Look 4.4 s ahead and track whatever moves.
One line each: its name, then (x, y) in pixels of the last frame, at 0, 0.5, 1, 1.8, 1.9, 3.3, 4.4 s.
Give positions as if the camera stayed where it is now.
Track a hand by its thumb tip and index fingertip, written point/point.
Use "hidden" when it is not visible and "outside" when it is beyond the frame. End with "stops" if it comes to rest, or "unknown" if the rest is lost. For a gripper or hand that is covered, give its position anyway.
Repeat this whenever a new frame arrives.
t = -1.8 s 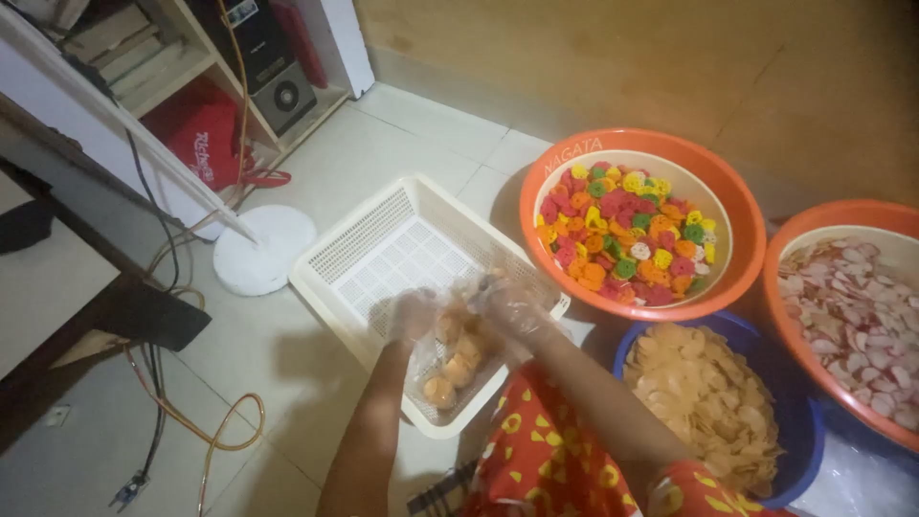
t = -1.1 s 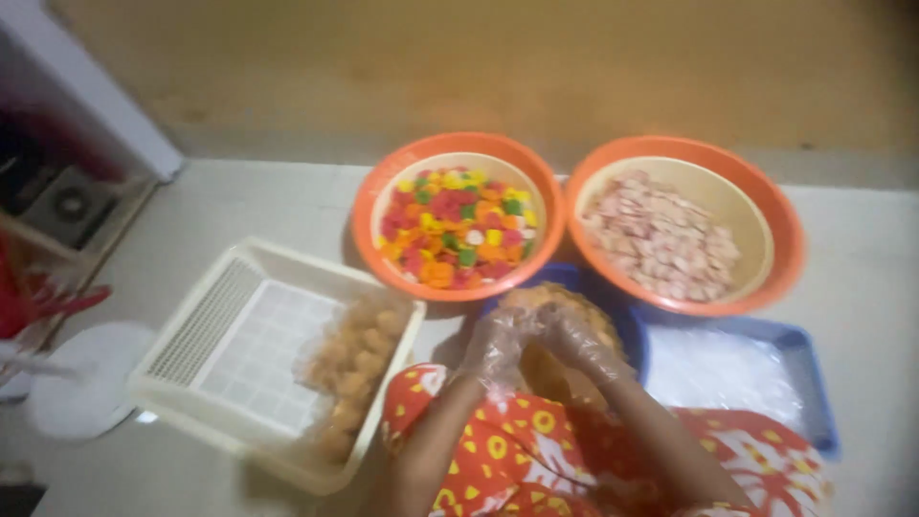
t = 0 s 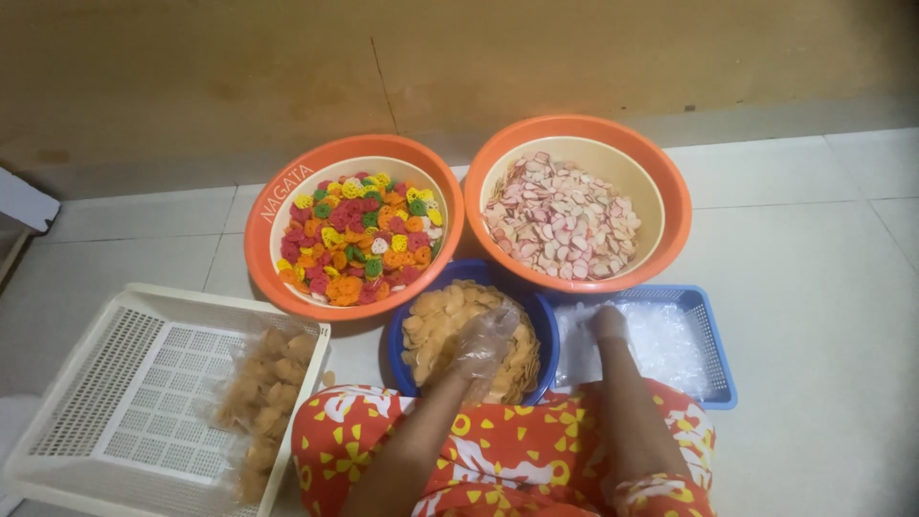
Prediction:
clear plastic bag: (592, 337) (580, 321) (567, 304) (495, 304) (489, 304) (469, 298) (439, 301)
left hand: (495, 319)/(501, 309) (509, 313)/(503, 303) (493, 306)/(495, 311) (459, 303)/(460, 302) (458, 304)/(459, 302) (473, 299)/(470, 299) (435, 291)/(430, 294)
right hand: (594, 315)/(600, 319) (582, 300)/(589, 306) (564, 303)/(568, 294) (524, 286)/(500, 287) (512, 297)/(503, 301) (463, 308)/(477, 298) (496, 308)/(504, 294)

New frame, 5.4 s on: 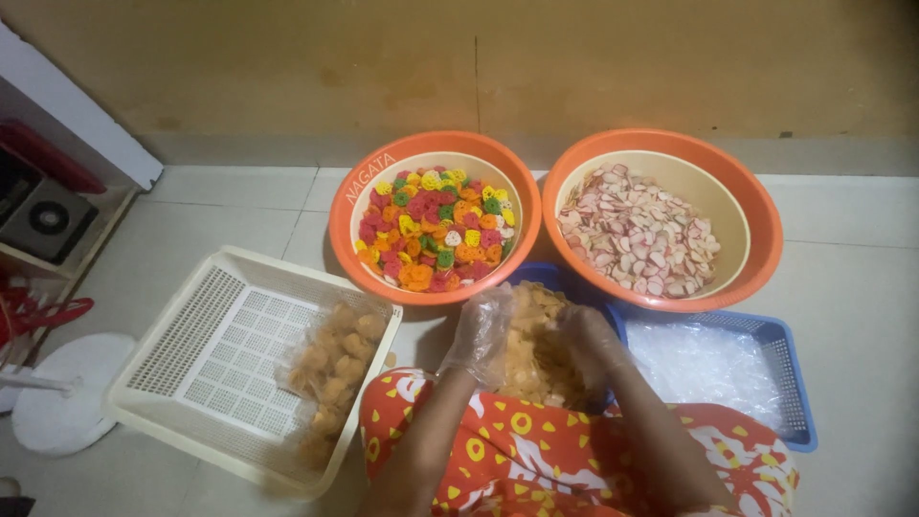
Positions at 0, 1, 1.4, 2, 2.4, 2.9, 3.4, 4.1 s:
clear plastic bag: (514, 307) (536, 301) (525, 307) (497, 304) (505, 307) (521, 310) stops
left hand: (500, 300)/(496, 298) (545, 309)/(536, 317) (519, 298)/(515, 296) (503, 298)/(495, 296) (499, 278)/(494, 291) (522, 291)/(520, 301) (495, 306)/(499, 303) (513, 304)/(516, 296)
right hand: (550, 321)/(559, 335) (547, 288)/(547, 282) (565, 292)/(568, 295) (486, 364)/(497, 353) (523, 353)/(526, 342) (560, 317)/(566, 313) (531, 295)/(537, 287) (556, 316)/(564, 322)

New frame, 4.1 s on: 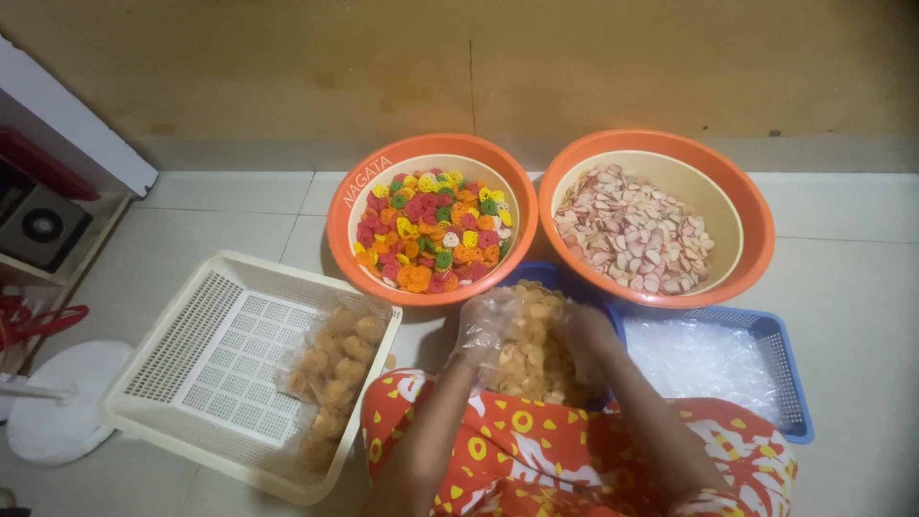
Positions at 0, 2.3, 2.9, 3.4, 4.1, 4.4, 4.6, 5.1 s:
clear plastic bag: (517, 307) (515, 307) (521, 304) (521, 304) (504, 313) (501, 316) (498, 317) (496, 323)
left hand: (508, 304)/(510, 296) (506, 298)/(505, 290) (516, 294)/(518, 292) (516, 295)/(516, 289) (480, 304)/(498, 306) (469, 309)/(506, 304) (461, 311)/(498, 308) (457, 313)/(489, 308)
right hand: (550, 315)/(559, 320) (550, 346)/(550, 351) (523, 297)/(525, 275) (555, 295)/(550, 301) (528, 302)/(541, 300) (536, 299)/(526, 296) (540, 294)/(537, 296) (568, 366)/(562, 364)

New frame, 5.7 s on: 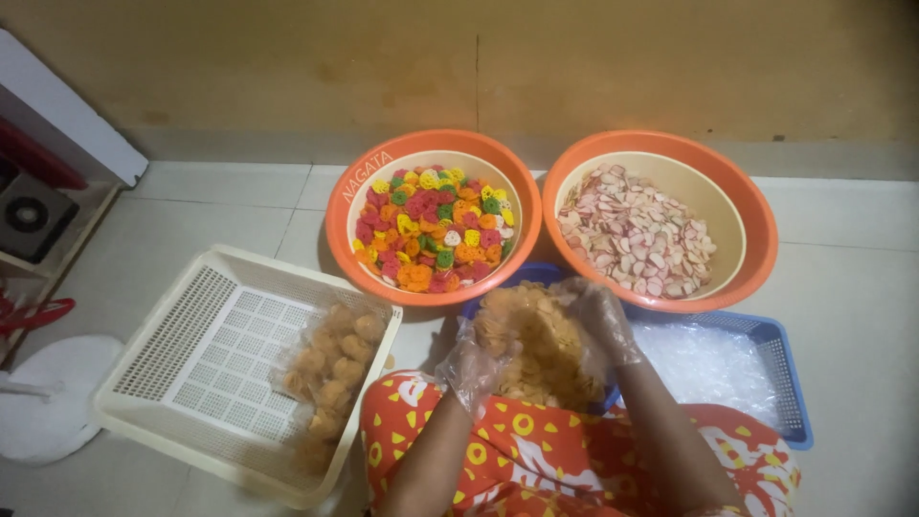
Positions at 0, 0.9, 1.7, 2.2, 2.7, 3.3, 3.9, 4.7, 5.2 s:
left hand: (470, 317)/(497, 315) (482, 316)/(503, 312) (476, 319)/(505, 314) (462, 313)/(500, 314) (478, 313)/(507, 313) (473, 318)/(501, 316) (471, 314)/(494, 313) (482, 320)/(498, 317) (479, 316)/(483, 333)
right hand: (555, 310)/(551, 289) (544, 306)/(534, 304) (552, 277)/(552, 287) (534, 346)/(531, 355) (565, 318)/(574, 330) (541, 318)/(557, 311) (536, 328)/(544, 333) (567, 367)/(572, 365) (555, 300)/(553, 278)

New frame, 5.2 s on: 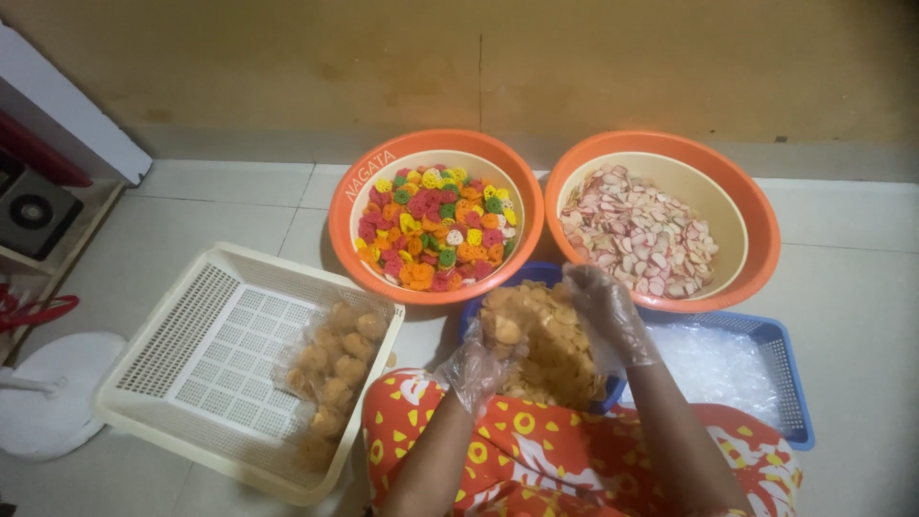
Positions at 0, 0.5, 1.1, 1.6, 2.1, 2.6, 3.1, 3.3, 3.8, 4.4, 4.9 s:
left hand: (483, 318)/(486, 334) (472, 310)/(498, 311) (471, 307)/(497, 315) (473, 310)/(494, 318) (478, 311)/(498, 317) (485, 315)/(517, 329) (487, 310)/(496, 319) (481, 305)/(514, 328) (475, 313)/(498, 317) stops
right hand: (559, 301)/(557, 280) (544, 284)/(546, 277) (533, 353)/(542, 345) (544, 341)/(550, 337) (533, 306)/(531, 289) (525, 303)/(522, 288) (535, 307)/(544, 284) (539, 307)/(538, 270) (550, 291)/(551, 289) (523, 371)/(531, 366) (555, 379)/(553, 375)

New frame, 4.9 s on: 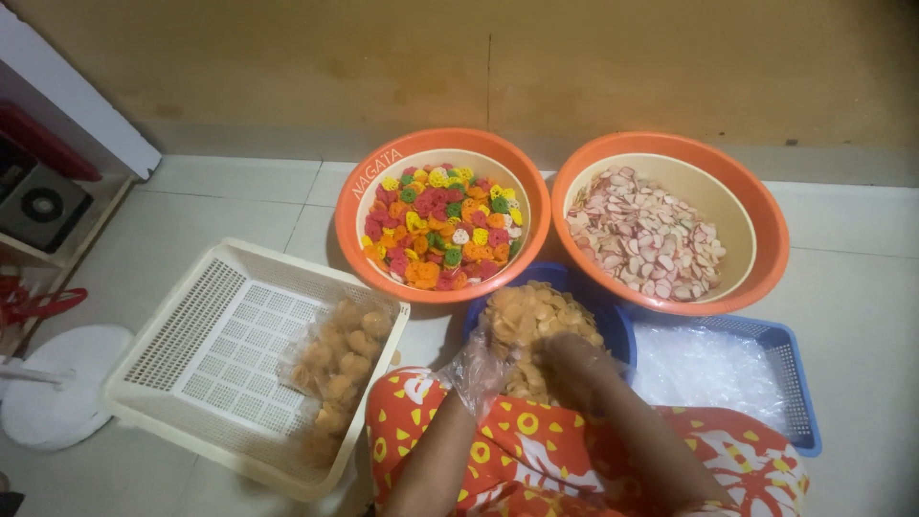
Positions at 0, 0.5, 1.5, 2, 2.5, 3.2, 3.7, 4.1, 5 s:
left hand: (486, 313)/(504, 313) (488, 319)/(503, 316) (488, 314)/(505, 319) (492, 313)/(510, 326) (485, 316)/(510, 321) (481, 306)/(505, 319) (490, 310)/(516, 311) (491, 303)/(512, 313) (496, 311)/(517, 300)
right hand: (561, 380)/(559, 376) (576, 366)/(576, 370) (547, 299)/(545, 292) (548, 293)/(543, 279) (591, 298)/(584, 300) (556, 324)/(559, 331) (539, 338)/(545, 347) (543, 291)/(548, 281) (503, 293)/(505, 271)

